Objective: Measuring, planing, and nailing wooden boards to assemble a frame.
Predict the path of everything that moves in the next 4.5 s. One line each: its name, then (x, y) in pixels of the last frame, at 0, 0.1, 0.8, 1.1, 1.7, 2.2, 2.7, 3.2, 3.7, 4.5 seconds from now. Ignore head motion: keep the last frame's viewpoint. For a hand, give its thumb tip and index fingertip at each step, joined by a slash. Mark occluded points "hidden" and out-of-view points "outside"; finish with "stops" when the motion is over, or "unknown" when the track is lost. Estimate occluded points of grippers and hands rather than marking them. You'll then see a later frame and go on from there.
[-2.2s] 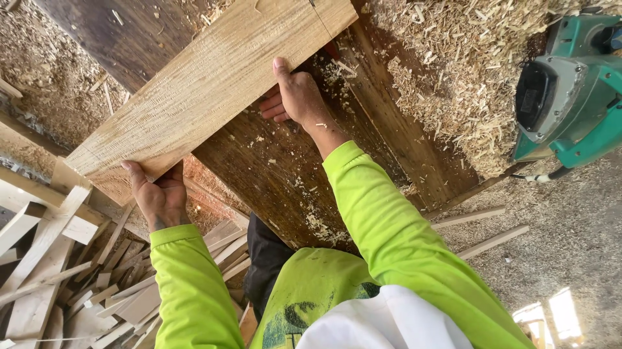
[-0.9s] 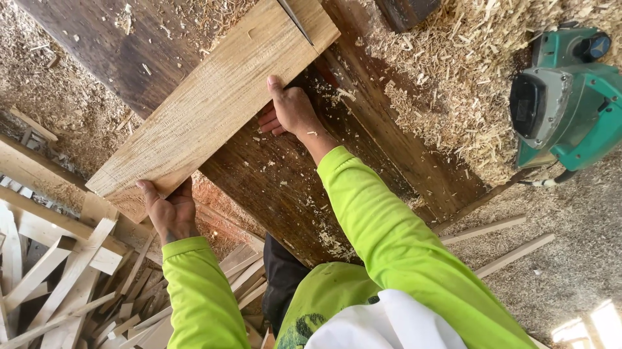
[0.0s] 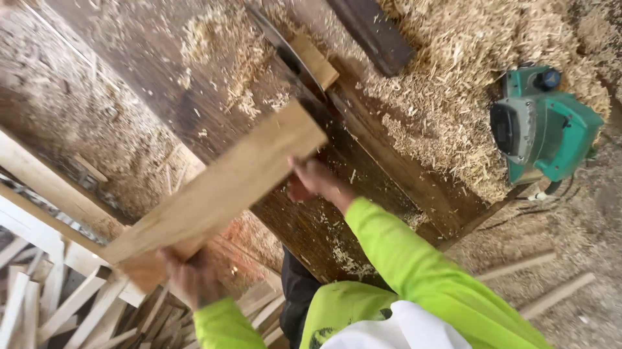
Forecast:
wide light wooden board: (216, 197) (181, 236) (323, 235) (339, 247) (335, 234) (336, 235) (335, 229) (334, 222) (305, 179) (293, 163)
small pale wood offcut: (314, 61) (314, 61) (314, 61) (314, 61) (314, 61) (317, 60) (419, 130) hidden hidden hidden
left hand: (178, 247)/(161, 240) (164, 266)/(138, 265) (273, 251)/(240, 243) (249, 286)/(230, 307) (254, 278)/(264, 279) (253, 279)/(263, 279) (253, 276)/(264, 273) (255, 269)/(263, 268) (227, 238)/(235, 241) (211, 216)/(220, 224)
right hand: (294, 154)/(292, 176) (298, 208)/(300, 221) (340, 245)/(334, 241) (353, 252)/(348, 249) (340, 53)/(335, 33) (316, 52)/(297, 35) (430, 124)/(439, 105) (376, 253)/(370, 253) (341, 168)/(339, 193) (327, 150)/(321, 171)

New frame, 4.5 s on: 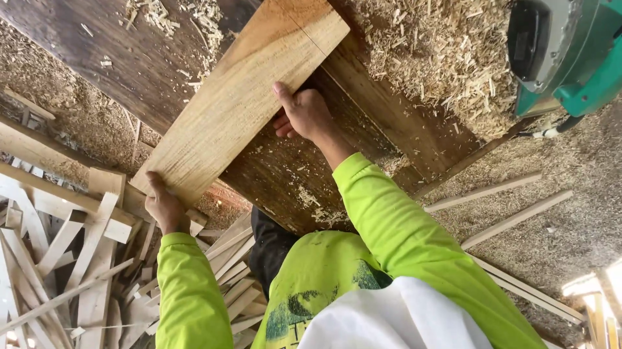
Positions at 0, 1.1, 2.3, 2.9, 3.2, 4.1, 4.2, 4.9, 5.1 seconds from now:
wide light wooden board: (240, 100) (229, 97) (223, 93) (216, 91) (212, 90) (203, 75) (202, 75) (195, 64) (193, 62)
left hand: (145, 173)/(166, 177) (134, 165)/(158, 169) (125, 160)/(148, 165) (118, 156)/(142, 157) (114, 154)/(139, 157) (109, 147)/(137, 156) (108, 146)/(134, 153) (98, 139)/(126, 147) (97, 138)/(126, 147)
right hand: (276, 85)/(275, 111) (267, 76)/(272, 108) (259, 72)/(265, 101) (254, 68)/(259, 97) (251, 65)/(257, 92) (242, 54)/(250, 85) (241, 53)/(251, 87) (231, 43)/(242, 82) (229, 41)/(240, 81)

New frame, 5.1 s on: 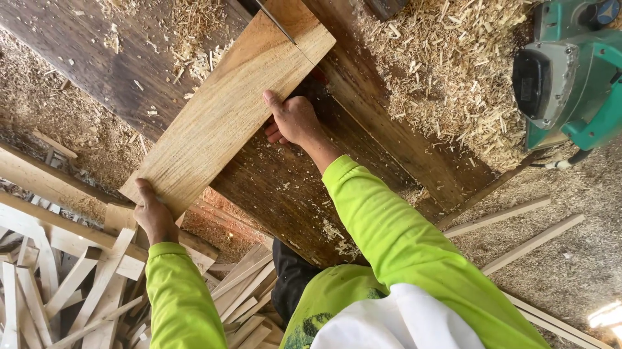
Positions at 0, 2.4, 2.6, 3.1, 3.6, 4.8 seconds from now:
wide light wooden board: (228, 110) (244, 221) (249, 222) (292, 248) (355, 264) (362, 216)
small reddish wood offcut: hidden hidden (364, 102) (561, 216) hidden hidden
left hand: (137, 179)/(159, 187) (188, 278)/(204, 282) (191, 280)/(202, 278) (238, 307)/(244, 305) (287, 304)/(278, 303) (272, 269)/(280, 258)

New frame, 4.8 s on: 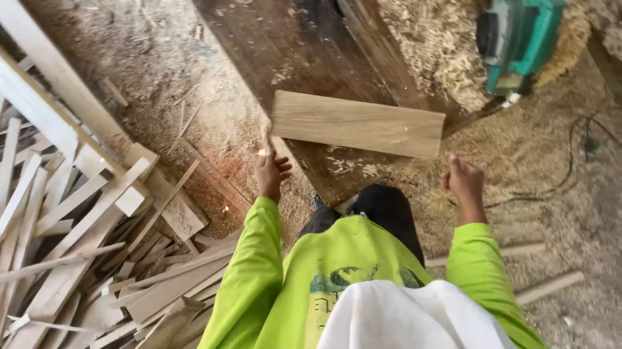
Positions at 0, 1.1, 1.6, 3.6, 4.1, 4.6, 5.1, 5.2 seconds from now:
wide light wooden board: (357, 124) (362, 105) (351, 123) (327, 132) (333, 121) stops
green electric planer: (518, 41) (518, 41) (518, 41) (322, 125) (313, 116) (272, 94) (327, 119) (350, 126)
left hand: (272, 150)/(280, 151) (401, 164)/(403, 178) (391, 182)/(392, 200) (274, 135)/(268, 129) (398, 187)/(394, 188) (392, 187)/(387, 187) (388, 190)/(386, 189) (388, 193)/(386, 192)
right hand: (454, 156)/(447, 171) (571, 96)/(571, 75) (561, 10)/outside (327, 119)/(332, 127) (315, 111)/(318, 118) (260, 76)/(273, 88) (332, 115)/(334, 120) (363, 124)/(363, 130)

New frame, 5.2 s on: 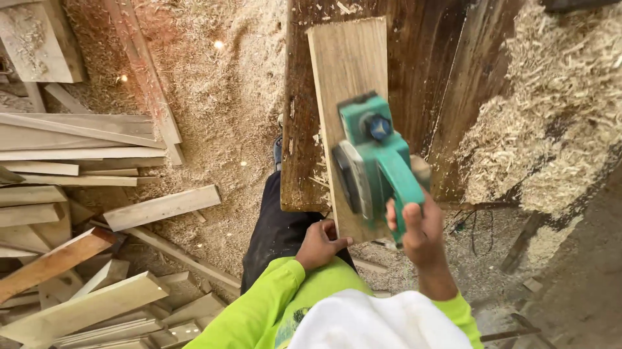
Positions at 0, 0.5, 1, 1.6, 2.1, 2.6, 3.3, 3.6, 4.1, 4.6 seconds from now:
wide light wooden board: (352, 128) (366, 180) (374, 179) (347, 144) (337, 134) (340, 140) (363, 191) (357, 161) (341, 140) (340, 142)
green electric planer: (375, 165) (419, 270) (397, 254) (372, 106) (362, 72) (358, 98) (374, 265) (371, 219) (348, 118) (379, 120)
left hand: (351, 242)/(346, 235) (332, 211)/(341, 214) (333, 210)/(344, 218) (333, 217)/(342, 218) (331, 220)/(340, 220) (330, 217)/(337, 224) (308, 211)/(345, 216) (318, 213)/(330, 224) (348, 242)/(349, 226) (352, 239)/(351, 224)
right hand: (415, 209)/(393, 191) (451, 326)/(426, 295) (421, 314)/(401, 287) (419, 114)/(389, 110) (407, 60)/(382, 68) (391, 75)/(377, 88) (400, 330)/(384, 306) (402, 278)/(382, 251) (383, 147)/(362, 138) (434, 144)/(400, 137)

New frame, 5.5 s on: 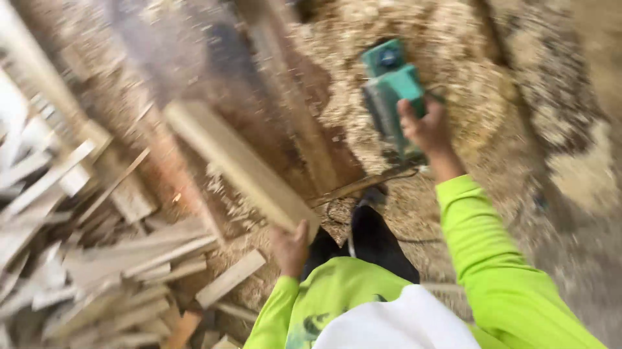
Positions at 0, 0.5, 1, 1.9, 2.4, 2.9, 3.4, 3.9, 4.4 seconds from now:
wide light wooden board: (241, 170) (247, 174) (294, 206) outside outside outside outside outside outside
left hand: (305, 222)/(285, 219) (248, 152)/(198, 142) (261, 219)/(263, 209) outside outside outside outside outside outside
right hand: (405, 103)/(402, 109) (313, 240)/(336, 203) (352, 282)/(397, 268) outside outside outside outside outside outside

